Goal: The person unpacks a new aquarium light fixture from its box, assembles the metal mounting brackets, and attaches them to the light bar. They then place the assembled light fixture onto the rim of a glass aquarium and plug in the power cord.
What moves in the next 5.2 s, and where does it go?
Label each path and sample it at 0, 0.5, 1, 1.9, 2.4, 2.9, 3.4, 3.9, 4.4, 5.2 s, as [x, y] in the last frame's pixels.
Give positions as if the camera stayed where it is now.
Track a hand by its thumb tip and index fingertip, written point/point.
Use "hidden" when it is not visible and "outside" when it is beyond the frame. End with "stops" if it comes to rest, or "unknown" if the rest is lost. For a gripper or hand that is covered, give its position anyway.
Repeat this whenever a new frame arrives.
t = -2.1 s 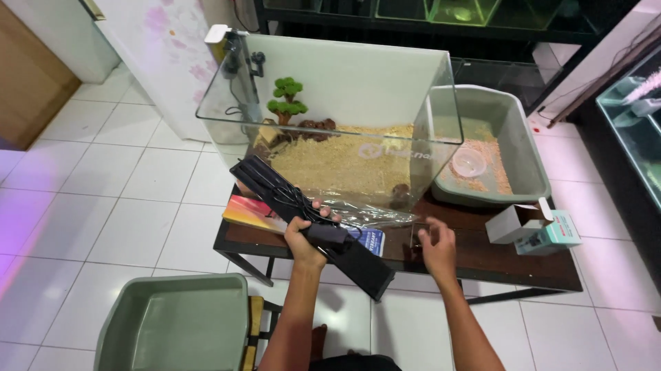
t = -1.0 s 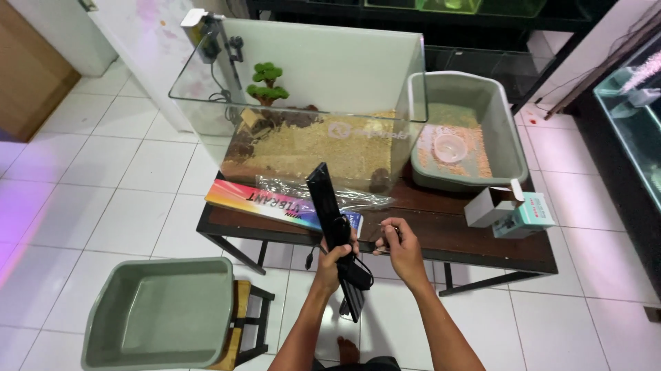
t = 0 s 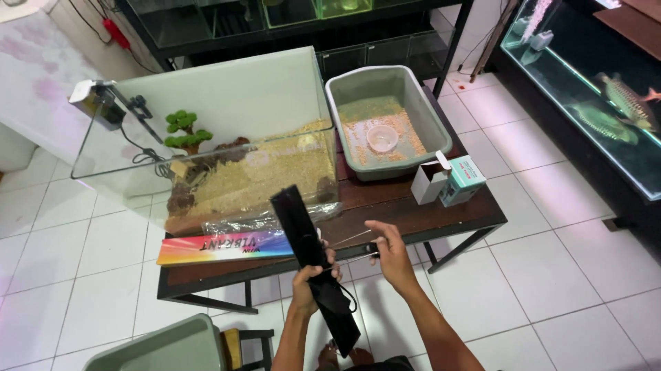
black LED aquarium light bar with power cord: [315, 270] [268, 257] [263, 258] [280, 277] [278, 280] [279, 280] [282, 280] [284, 279] [284, 280] [281, 284]
metal wire mounting bracket with black clip: [358, 246] [320, 250] [303, 260] [315, 192] [301, 191] [288, 194] [283, 198] [289, 198] [296, 202] [299, 205]
left hand: [321, 269]/[326, 246] [274, 261]/[287, 240] [268, 267]/[285, 246] [268, 296]/[305, 276] [266, 299]/[302, 278] [263, 301]/[301, 280] [268, 299]/[305, 280] [269, 301]/[305, 280] [270, 302]/[307, 282] [269, 303]/[305, 285]
right hand: [379, 238]/[365, 223] [316, 264]/[321, 230] [301, 275]/[297, 247] [319, 176]/[308, 181] [304, 178]/[290, 182] [291, 183]/[272, 189] [297, 178]/[252, 188] [308, 173]/[259, 180] [321, 175]/[274, 189] [325, 178]/[271, 190]

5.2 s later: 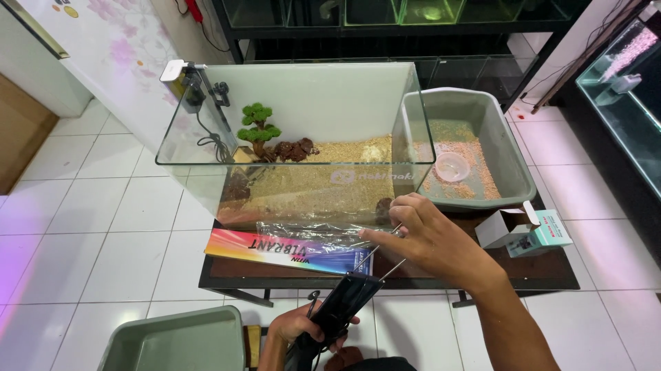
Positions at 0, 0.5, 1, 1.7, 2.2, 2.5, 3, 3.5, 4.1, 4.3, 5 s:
black LED aquarium light bar with power cord: [333, 317] [332, 317] [332, 315] [335, 318] [337, 319] [338, 320] [335, 319] [345, 310] stops
metal wire mounting bracket with black clip: [386, 250] [385, 248] [384, 246] [378, 252] [376, 263] [386, 250] [381, 242] [385, 220] [378, 216] [375, 216] [370, 220]
left hand: [319, 337]/[356, 323] [317, 338]/[355, 322] [317, 338]/[354, 321] [320, 342]/[357, 326] [323, 345]/[360, 329] [327, 344]/[360, 328] [325, 343]/[355, 321] [337, 335]/[369, 314] [341, 334]/[373, 312] stops
right hand: [417, 224]/[362, 231] [418, 218]/[362, 228] [406, 227]/[362, 230] [400, 227]/[351, 222] [388, 239]/[345, 237] [395, 254]/[351, 244] [389, 270]/[360, 220] [370, 224]/[410, 176] [353, 235]/[356, 239] [351, 237]/[351, 240] [345, 244]/[344, 245]

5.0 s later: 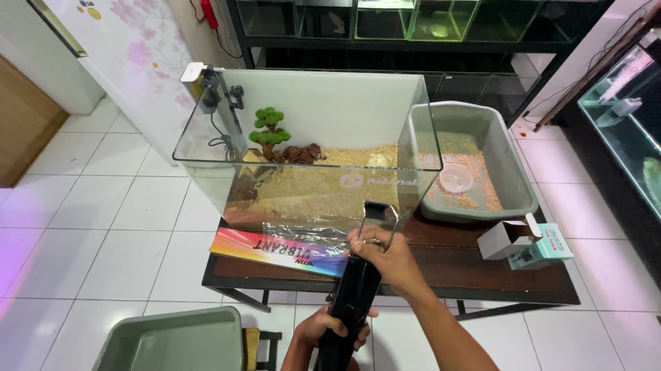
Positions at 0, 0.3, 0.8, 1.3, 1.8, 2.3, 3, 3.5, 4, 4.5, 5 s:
black LED aquarium light bar with power cord: [349, 309] [347, 303] [350, 293] [358, 283] [342, 260] [314, 262] [339, 232] [339, 234] [358, 227] [370, 222] [359, 234]
metal wire mounting bracket with black clip: [377, 223] [381, 210] [379, 206] [376, 193] [265, 187] [221, 229] [222, 207] [235, 214] [253, 204] [259, 205] [245, 226]
left hand: [341, 334]/[375, 315] [342, 322]/[375, 300] [348, 310]/[380, 288] [363, 298]/[387, 276] [356, 256]/[348, 232] [293, 244]/[298, 225] [311, 280]/[324, 255] [329, 299]/[354, 256] [308, 286]/[310, 272] [271, 278]/[263, 298] [308, 286]/[312, 286]
right hand: [351, 246]/[350, 246] [358, 224]/[358, 232] [359, 215]/[359, 223] [383, 212]/[371, 203] [350, 330]/[358, 248] [369, 305]/[372, 253] [395, 284]/[401, 227] [408, 264]/[399, 228] [431, 262]/[415, 222] [456, 256]/[426, 216] [428, 262]/[410, 224]

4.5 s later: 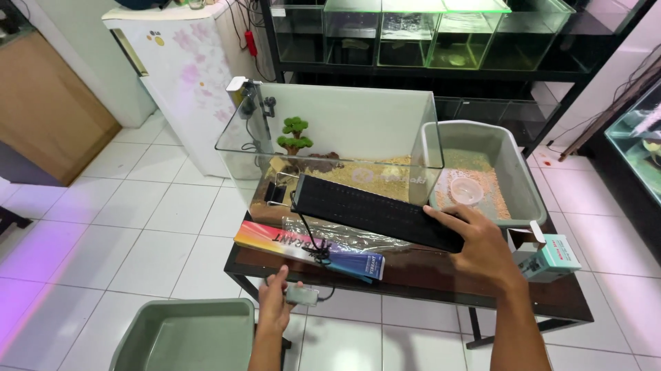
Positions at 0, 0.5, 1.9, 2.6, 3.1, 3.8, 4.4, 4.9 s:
black LED aquarium light bar with power cord: [376, 213] [365, 222] [360, 234] [355, 221] [365, 226] [373, 212] stops
metal wire mounting bracket with black clip: [280, 192] [266, 207] [250, 241] [233, 229] [254, 230] [264, 221] [263, 223] [259, 221]
left hand: [284, 266]/[276, 283] [317, 277]/[322, 279] [244, 239]/[253, 223] [205, 244]/[219, 221] [249, 236]/[246, 222] [248, 230]/[255, 207] [253, 227]/[255, 205] [244, 224]/[253, 205]
right hand: [455, 249]/[426, 208] [428, 252]/[411, 215] [442, 250]/[444, 205] [452, 230]/[448, 196] [455, 243]/[450, 205] [452, 222]/[458, 192] [449, 230]/[458, 192] [469, 230]/[457, 192]

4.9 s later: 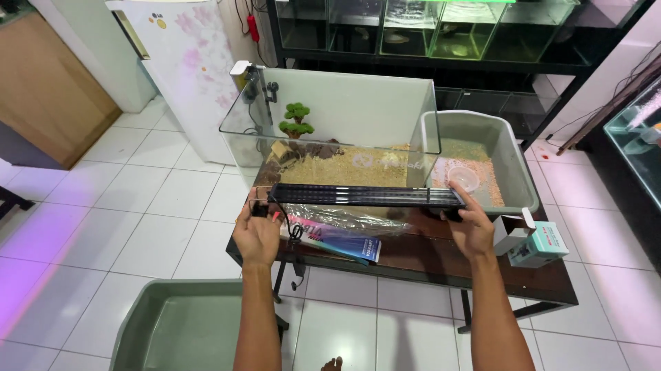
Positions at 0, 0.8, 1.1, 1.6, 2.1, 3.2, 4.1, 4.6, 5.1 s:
black LED aquarium light bar with power cord: [366, 196] [355, 195] [364, 194] [383, 191] [391, 185] [359, 188] [348, 172] [322, 120] [327, 91]
metal wire mounting bracket with black clip: [260, 202] [241, 208] [250, 209] [259, 210] [263, 206] [240, 201] [230, 174] [211, 115] [225, 85]
left hand: [245, 205]/[254, 188] [234, 212]/[228, 200] [235, 215]/[241, 211] [235, 211]/[267, 216] [229, 211]/[278, 216] [231, 207]/[241, 192] [235, 191]/[229, 162] [202, 120]/[215, 106] [217, 87]/[226, 74]
right hand: [461, 214]/[452, 178] [463, 202]/[457, 183] [489, 199]/[473, 193] [509, 206]/[491, 203] [519, 200]/[493, 202] [466, 187]/[462, 171] [447, 177]/[442, 163] [420, 133]/[417, 119] [419, 106]/[414, 97]

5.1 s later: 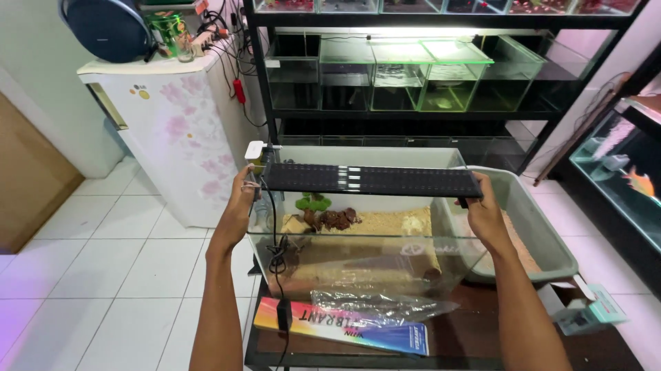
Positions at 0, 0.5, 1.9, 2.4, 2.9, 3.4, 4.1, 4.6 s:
black LED aquarium light bar with power cord: [372, 180] [356, 166] [362, 174] stops
metal wire mounting bracket with black clip: [254, 182] [250, 170] [260, 178] stops
left hand: [247, 187]/[251, 167] [251, 175]/[252, 158] [263, 182]/[259, 178] [264, 185]/[264, 199] [265, 185]/[265, 199] [265, 186]/[265, 199] [287, 179]/[284, 155] [284, 189]/[282, 158]
right hand: [471, 188]/[462, 178] [441, 177]/[439, 164] [436, 182]/[446, 169] [441, 183]/[446, 170] [441, 184]/[445, 171] [442, 182]/[446, 170] [444, 181]/[447, 171] [464, 195]/[451, 169]

